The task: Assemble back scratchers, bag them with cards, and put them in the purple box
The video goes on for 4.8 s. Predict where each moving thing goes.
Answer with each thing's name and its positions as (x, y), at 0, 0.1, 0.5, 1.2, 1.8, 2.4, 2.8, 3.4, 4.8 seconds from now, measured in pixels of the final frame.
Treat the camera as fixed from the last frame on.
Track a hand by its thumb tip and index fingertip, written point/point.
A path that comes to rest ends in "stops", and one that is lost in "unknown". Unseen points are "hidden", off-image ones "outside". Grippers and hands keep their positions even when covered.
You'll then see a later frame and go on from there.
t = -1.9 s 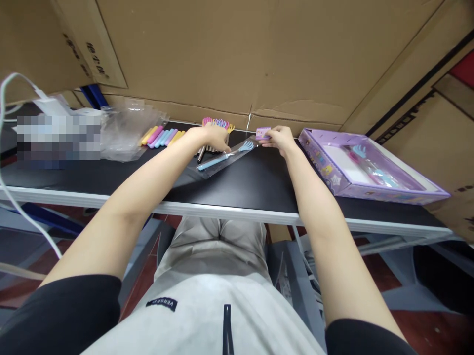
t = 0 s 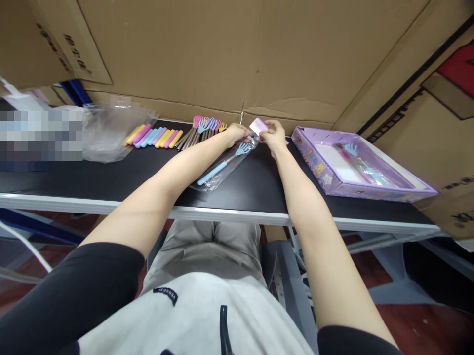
clear plastic bag: (227, 165) (227, 165) (227, 165) (226, 165) (226, 164) (224, 168) (222, 171) (229, 160) (220, 159)
small purple card: (258, 126) (258, 127) (256, 130) (255, 132) (252, 135) (252, 136) (251, 136) (253, 133) (238, 126)
left hand: (248, 133)/(251, 135) (248, 133)/(252, 135) (248, 133)/(250, 135) (247, 132)/(249, 133) (246, 131)/(248, 132) (257, 150)/(254, 142) (253, 147)/(249, 143) (251, 135)/(247, 140) (232, 130)/(233, 127)
right hand: (258, 134)/(263, 124) (259, 133)/(262, 124) (258, 129)/(264, 127) (255, 130)/(260, 128) (254, 135)/(255, 131) (253, 134)/(254, 130) (253, 135)/(249, 131) (257, 128)/(258, 119) (242, 141)/(240, 130)

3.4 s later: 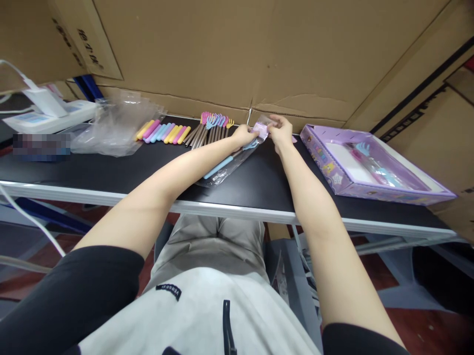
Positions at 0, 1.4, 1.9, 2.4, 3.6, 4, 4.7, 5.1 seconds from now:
clear plastic bag: (236, 158) (225, 156) (226, 141) (214, 133) (211, 114) (212, 115) (208, 117) (212, 115)
blue back scratcher with handle: (230, 159) (224, 155) (226, 144) (216, 135) (214, 118) (215, 119) (212, 123) (217, 122)
small purple card: (261, 130) (246, 124) (214, 102) (189, 102) (175, 101) (175, 102) (177, 93) (192, 99)
left hand: (259, 133)/(255, 138) (240, 127)/(240, 124) unknown
right hand: (265, 126)/(266, 117) (249, 138)/(248, 128) (226, 150)/(231, 140) (228, 155)/(231, 145) (242, 128)/(248, 119) (243, 133)/(248, 125) (247, 137)/(247, 125) (229, 141)/(229, 123)

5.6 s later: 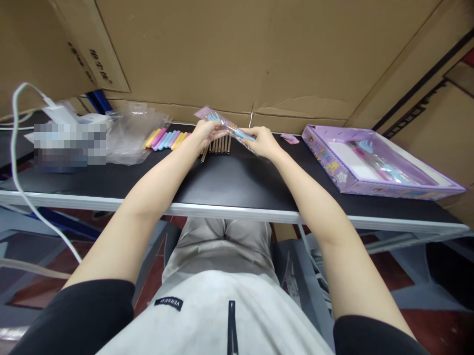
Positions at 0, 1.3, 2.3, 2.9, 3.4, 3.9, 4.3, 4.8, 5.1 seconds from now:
clear plastic bag: (226, 125) (383, 158) (386, 161) stops
blue back scratcher with handle: (230, 128) (384, 163) (388, 164) stops
small purple card: (203, 113) (357, 140) hidden hidden hidden hidden hidden hidden hidden
telescopic rod with blue claw: (205, 152) (205, 152) (205, 152) (208, 142) (211, 141) (209, 138) (205, 136) (205, 134) (209, 131)
left hand: (223, 125)/(221, 117) (217, 129)/(211, 118) (214, 124)/(215, 122) (207, 147)/(207, 142) (211, 147)/(209, 144) (210, 139)/(208, 140) (211, 136)/(208, 137) stops
right hand: (239, 143)/(234, 133) (380, 134)/(382, 151) (309, 119)/(323, 115) (244, 155)/(239, 148) (242, 153)/(238, 152) (234, 154)/(226, 144) (231, 155)/(223, 147) (229, 156)/(224, 145) (229, 155)/(224, 143)

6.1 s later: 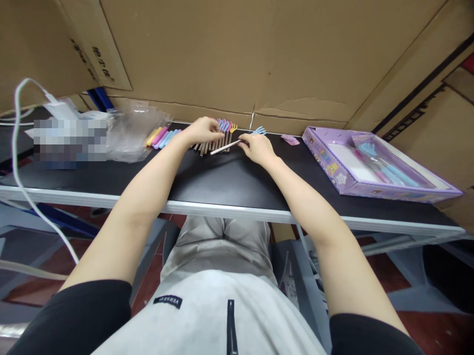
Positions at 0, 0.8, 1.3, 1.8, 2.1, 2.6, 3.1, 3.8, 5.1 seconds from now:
telescopic rod with blue claw: (238, 143) (238, 143) (239, 143) (239, 143) (246, 136) (251, 133) (252, 134) (254, 133) (260, 136)
light blue handle grip: hidden hidden (176, 132) (197, 133) (210, 133) (211, 132) (213, 132) (219, 132) (245, 141)
left hand: (222, 138)/(219, 138) (195, 138)/(169, 129) (192, 130)/(170, 133) unknown
right hand: (240, 143)/(238, 140) (241, 145)/(238, 141) (240, 145)/(237, 142) (241, 144)/(238, 141) (245, 139)/(246, 137) (252, 135)/(250, 136) (252, 137)/(249, 137) (255, 138)/(252, 139) (254, 137)/(251, 143)

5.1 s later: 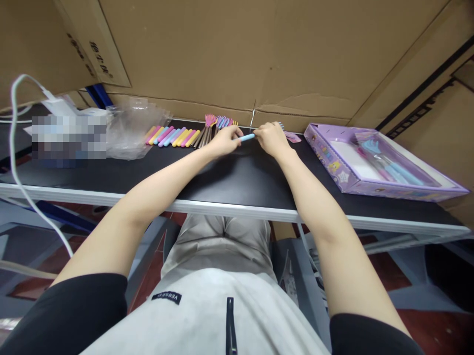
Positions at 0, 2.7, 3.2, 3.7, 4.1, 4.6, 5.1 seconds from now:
telescopic rod with blue claw: (261, 133) (252, 139) stops
light blue handle grip: (246, 138) (249, 151) stops
right hand: (255, 135)/(252, 140) (258, 139)/(248, 139) (259, 139)/(249, 139) (258, 139)/(247, 139) (257, 143)/(247, 142) (253, 147)/(245, 141) (251, 148)/(244, 140)

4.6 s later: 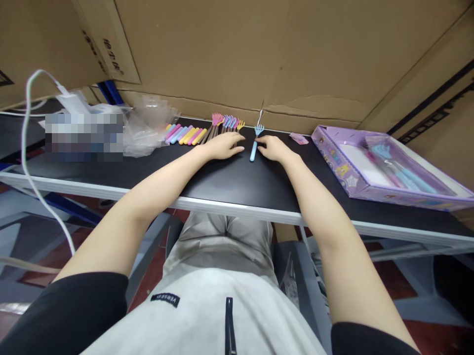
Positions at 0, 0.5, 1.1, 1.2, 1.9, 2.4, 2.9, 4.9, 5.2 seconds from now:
telescopic rod with blue claw: (257, 138) (256, 137) (262, 138) (271, 139) (261, 127) (268, 120) (265, 117) (259, 119) (265, 109)
light blue handle grip: (253, 151) (253, 149) (254, 149) (256, 150) (240, 137) (227, 127) (206, 119) (232, 124) (211, 112)
left hand: (241, 148)/(246, 141) (252, 161)/(258, 154) (247, 162)/(254, 157) (246, 162)/(255, 158) (244, 137)/(242, 139) (230, 130)/(229, 129) (212, 121)/(211, 121) (236, 125)/(232, 129) unknown
right hand: (260, 148)/(252, 141) (258, 148)/(251, 140) (265, 137)/(261, 132) (271, 130)/(269, 130) (262, 112)/(255, 122) (288, 104)/(283, 119) (309, 110)/(306, 120) (262, 107)/(260, 118) (297, 96)/(287, 113)

